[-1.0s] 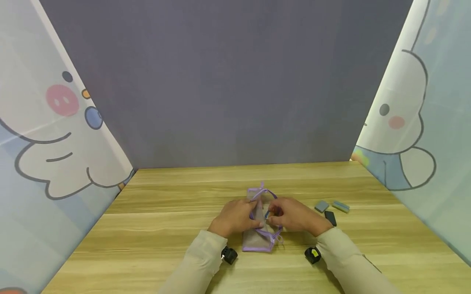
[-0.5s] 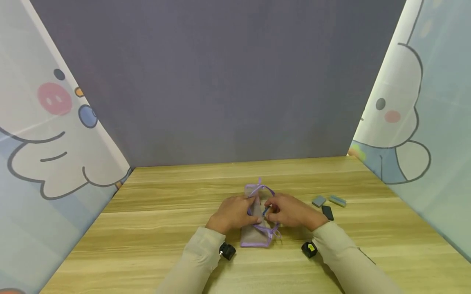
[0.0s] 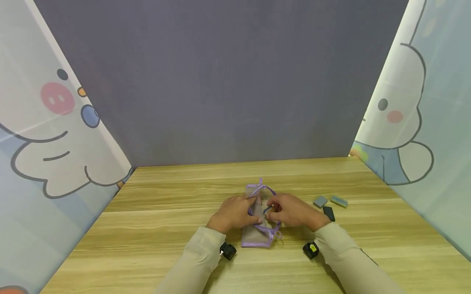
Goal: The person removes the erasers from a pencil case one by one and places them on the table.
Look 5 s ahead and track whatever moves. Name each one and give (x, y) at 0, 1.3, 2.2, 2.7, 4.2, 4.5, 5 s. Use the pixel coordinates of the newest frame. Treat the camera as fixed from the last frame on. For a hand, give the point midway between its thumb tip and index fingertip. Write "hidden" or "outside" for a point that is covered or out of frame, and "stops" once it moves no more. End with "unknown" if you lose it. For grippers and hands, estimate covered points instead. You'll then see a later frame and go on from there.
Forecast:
small blue eraser: (268, 210) (270, 207) (272, 205) (276, 206) (283, 202) (285, 202) (287, 202)
right hand: (267, 215) (270, 212) (273, 211) (276, 211) (284, 207) (285, 208) (289, 208)

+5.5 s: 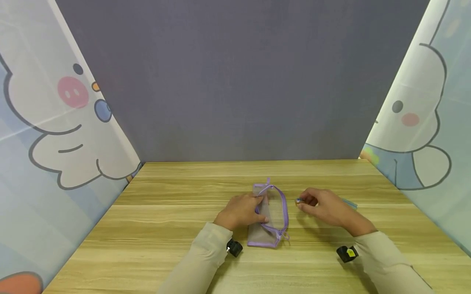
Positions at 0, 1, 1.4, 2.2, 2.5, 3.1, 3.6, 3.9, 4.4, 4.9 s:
small blue eraser: (299, 201) (305, 200) (307, 201) (311, 206) (313, 208) (318, 209) (320, 211) (321, 212) stops
right hand: (301, 206) (307, 206) (310, 208) (314, 214) (317, 215) (321, 217) (324, 219) (325, 221) stops

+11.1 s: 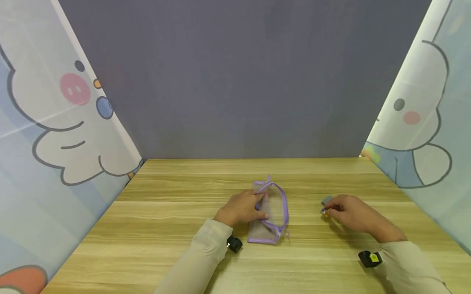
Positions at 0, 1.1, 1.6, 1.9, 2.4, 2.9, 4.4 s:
right hand: (328, 215) (328, 212) (316, 205) (308, 203) (295, 198) (284, 197) (275, 206)

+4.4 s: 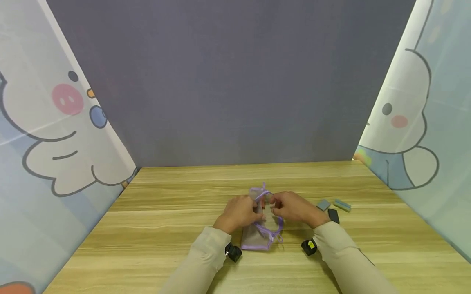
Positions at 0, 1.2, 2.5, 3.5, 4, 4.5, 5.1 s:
purple-trimmed mesh pencil case: (262, 223) (260, 222) (262, 224) (256, 218) (255, 216) stops
small red-orange eraser: (263, 204) (263, 204) (263, 204) (263, 204) (257, 199) stops
left hand: (259, 222) (259, 212) (259, 209) (252, 197) (253, 194) stops
right hand: (271, 211) (265, 208) (262, 208) (263, 203) stops

